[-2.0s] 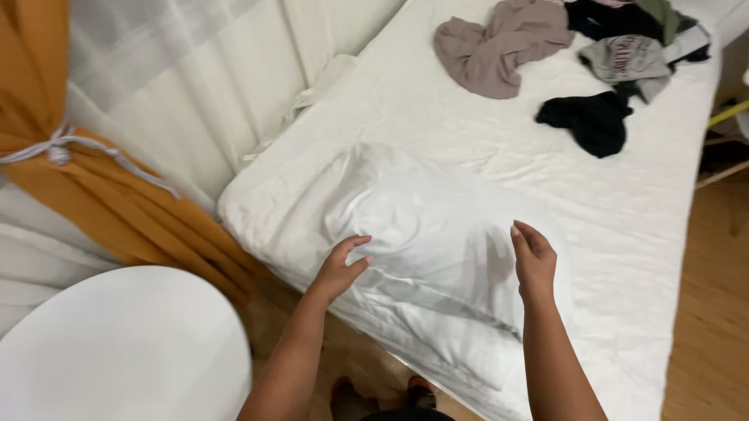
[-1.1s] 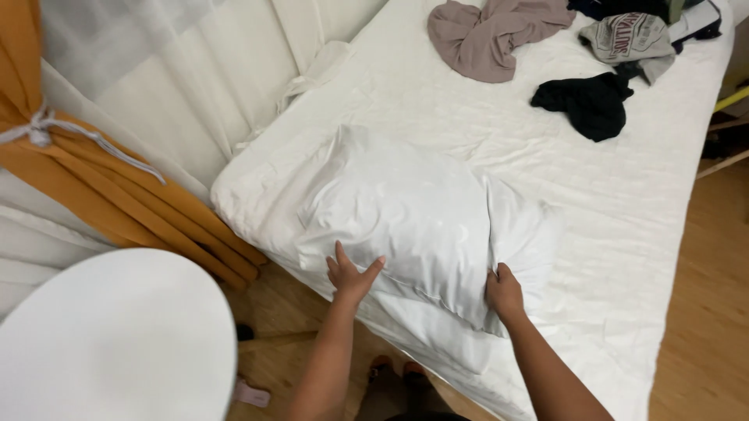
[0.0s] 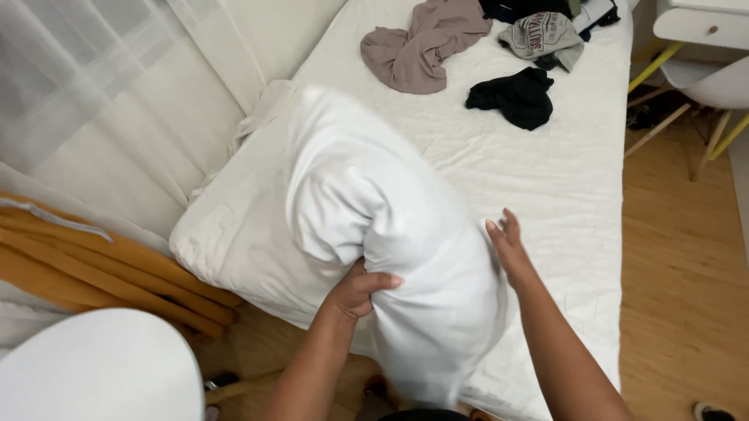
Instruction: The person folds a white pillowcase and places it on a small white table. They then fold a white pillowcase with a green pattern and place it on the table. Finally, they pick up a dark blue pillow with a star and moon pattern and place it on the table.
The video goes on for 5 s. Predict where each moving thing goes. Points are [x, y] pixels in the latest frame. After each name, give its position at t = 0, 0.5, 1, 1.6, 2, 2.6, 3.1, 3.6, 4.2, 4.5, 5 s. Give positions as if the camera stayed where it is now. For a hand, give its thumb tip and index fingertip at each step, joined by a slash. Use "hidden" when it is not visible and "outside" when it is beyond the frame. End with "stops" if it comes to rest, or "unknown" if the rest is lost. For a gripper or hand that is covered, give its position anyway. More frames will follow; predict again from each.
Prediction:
white pillowcase: [404, 240] [496, 216] [509, 276] [508, 257] [427, 232] [402, 248] [414, 249] [411, 237] [416, 236] [426, 238] [420, 239]
dark blue pillow with stars and moons: hidden hidden hidden hidden hidden hidden [354, 281] [369, 282] [347, 279] [346, 275] [358, 298]
left hand: [396, 279]/[401, 241] [456, 316]/[435, 261] [472, 335]/[459, 321] [405, 295]/[391, 281] [391, 257]/[372, 242] [384, 301]/[376, 280] [382, 298]/[373, 272] [377, 288]/[358, 269] [313, 309]/[310, 291] [293, 324]/[292, 307] [358, 275]/[329, 251]
right hand: [491, 223]/[507, 210] [602, 169]/[594, 162] [479, 255]/[464, 214] [450, 261]/[447, 255] [460, 177]/[461, 181] [386, 307]/[384, 265] [392, 318]/[393, 291] [398, 277]/[386, 277] [442, 226]/[432, 219] [464, 204]/[459, 196] [418, 258]/[421, 255]

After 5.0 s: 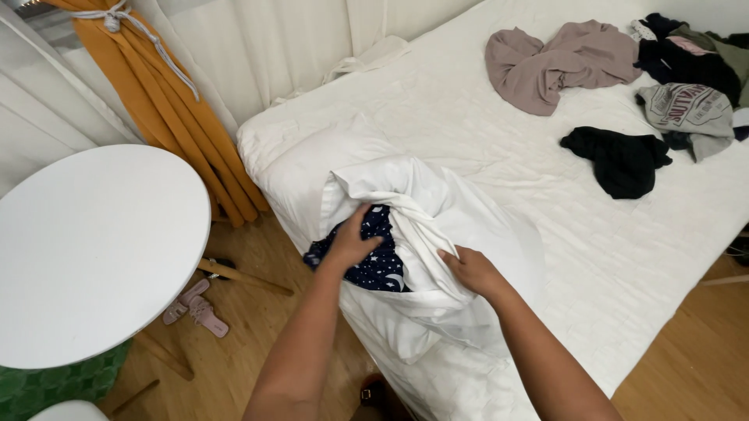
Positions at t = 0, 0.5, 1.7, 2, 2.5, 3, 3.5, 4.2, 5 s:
white pillowcase: [451, 240] [449, 276] [450, 290] [447, 285] [446, 283] [452, 292] [489, 276] [486, 277] [499, 282]
dark blue pillow with stars and moons: [369, 257] [366, 286] [365, 280] [364, 280] [376, 267] [348, 285] [393, 253] [386, 233] [409, 225]
left hand: [380, 238]/[367, 205] [404, 255]/[391, 237] [390, 265]/[393, 257] [404, 267]/[407, 249] [380, 283]/[389, 262] [417, 253]/[407, 230] [334, 238]/[334, 232] [392, 267]/[384, 222] [370, 228]/[364, 207]
right hand: [439, 253]/[443, 254] [432, 221]/[429, 215] [436, 218]/[414, 197] [413, 212]/[396, 201] [438, 210]/[429, 191] [401, 204]/[394, 195] [545, 216]/[549, 216] [424, 290]/[423, 266] [444, 333]/[443, 327]

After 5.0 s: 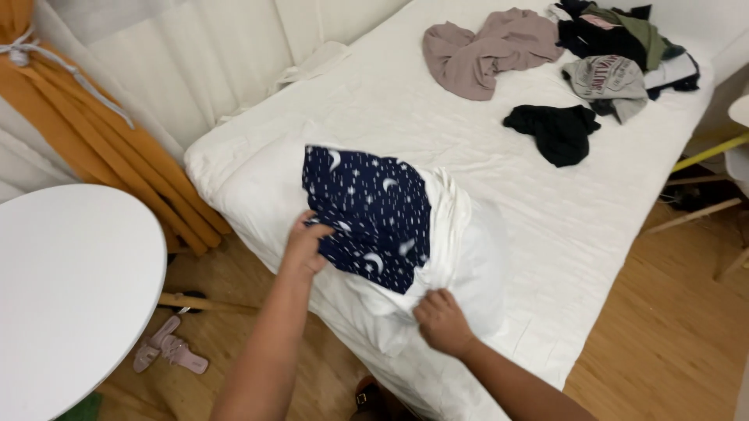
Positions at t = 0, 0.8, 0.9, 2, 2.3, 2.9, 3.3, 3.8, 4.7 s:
white pillowcase: [462, 257] [461, 265] [460, 269] [478, 289] [506, 272] [497, 246] [466, 257] [503, 270] [485, 210]
dark blue pillow with stars and moons: [369, 219] [364, 235] [362, 237] [367, 267] [402, 236] [369, 245] [368, 242] [403, 233] [382, 258]
left hand: [331, 228]/[322, 208] [378, 238]/[382, 198] [413, 245]/[414, 207] [432, 248]/[432, 244] [420, 247]/[421, 242] [290, 232]/[271, 212] [354, 211]/[327, 182] [435, 320]/[466, 290] [391, 236]/[392, 239]
right hand: [420, 316]/[418, 310] [442, 225]/[462, 203] [434, 223]/[465, 200] [436, 225]/[440, 215] [512, 197]/[510, 197] [541, 179]/[542, 186] [505, 213]/[523, 209] [467, 289]/[496, 302] [506, 251]/[515, 238]

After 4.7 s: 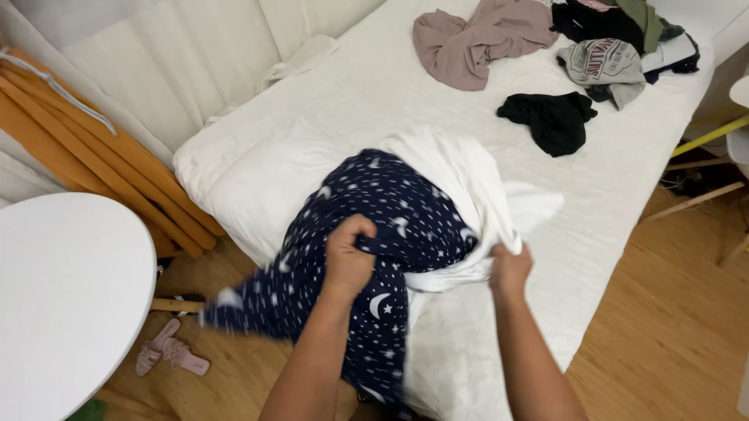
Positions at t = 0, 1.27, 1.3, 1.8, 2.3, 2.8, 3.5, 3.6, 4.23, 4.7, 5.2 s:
white pillowcase: [474, 205] [563, 202] [546, 202] [454, 236] [472, 242] [484, 242] [372, 270] [353, 273] [388, 264] [385, 291] [373, 308]
dark blue pillow with stars and moons: [351, 263] [404, 240] [366, 242] stops
left hand: [372, 237]/[371, 240] [404, 270]/[405, 235] [413, 273]/[411, 234] [389, 258]/[404, 227] [428, 232]/[442, 196] [374, 208]/[343, 182] [281, 234]/[288, 217] [242, 233]/[237, 215] [387, 291]/[393, 271] [340, 267]/[364, 250] [298, 292]/[322, 261]
right hand: [496, 246]/[506, 232] [524, 199]/[522, 192] [503, 202]/[496, 197] [421, 300]/[399, 291] [464, 237]/[466, 229] [544, 194]/[537, 197] [436, 267]/[420, 247] [441, 268]/[421, 255] [424, 284]/[400, 283] [445, 301]/[416, 267] [434, 259]/[420, 251]

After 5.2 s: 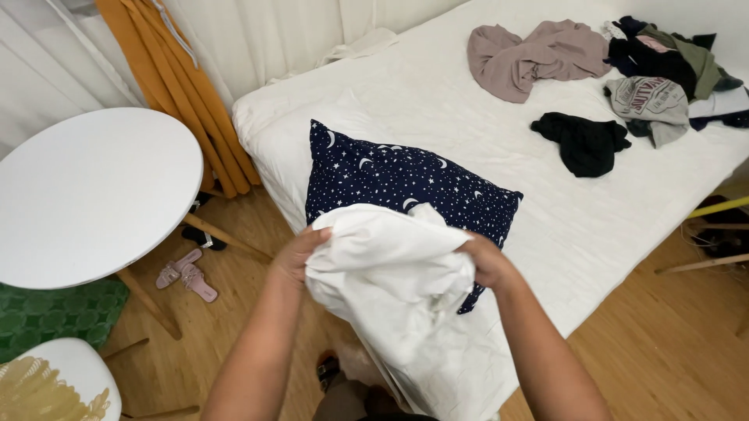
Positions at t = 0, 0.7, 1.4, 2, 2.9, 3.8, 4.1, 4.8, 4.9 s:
white pillowcase: [389, 271] [347, 227] [301, 235] [331, 231] [390, 85] [346, 171] [350, 180] [341, 162] [341, 163]
left hand: [333, 232]/[355, 218] [315, 214]/[322, 209] [261, 192]/[312, 199] [304, 193]/[329, 190] [250, 108]/[257, 90] [389, 158]/[377, 131] [318, 131]/[322, 132] [381, 180]/[366, 162] [383, 189]/[373, 170]
right hand: [453, 246]/[441, 238] [385, 181]/[370, 146] [337, 208]/[332, 206] [381, 199]/[382, 187] [546, 52]/[537, 44] [374, 186]/[375, 159] [370, 207]/[379, 188] [414, 149]/[405, 146] [416, 149]/[408, 145]

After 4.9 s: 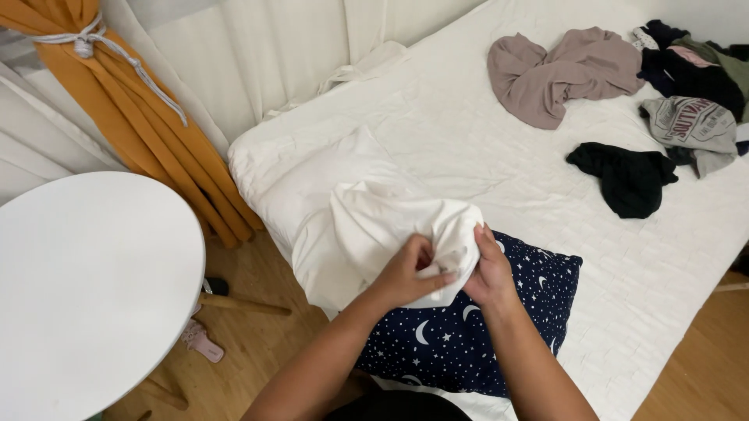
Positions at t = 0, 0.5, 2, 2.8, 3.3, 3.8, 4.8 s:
white pillowcase: [386, 240] [393, 236] [526, 86] [481, 277] [477, 275] [490, 287] [473, 116]
left hand: [444, 277]/[426, 248] [431, 239]/[421, 237] [349, 46]/[344, 51] [405, 281]/[413, 269] [416, 292]/[419, 255] [429, 283]/[433, 270] [226, 36]/outside
right hand: [483, 225]/[467, 214] [454, 262]/[469, 235] unknown

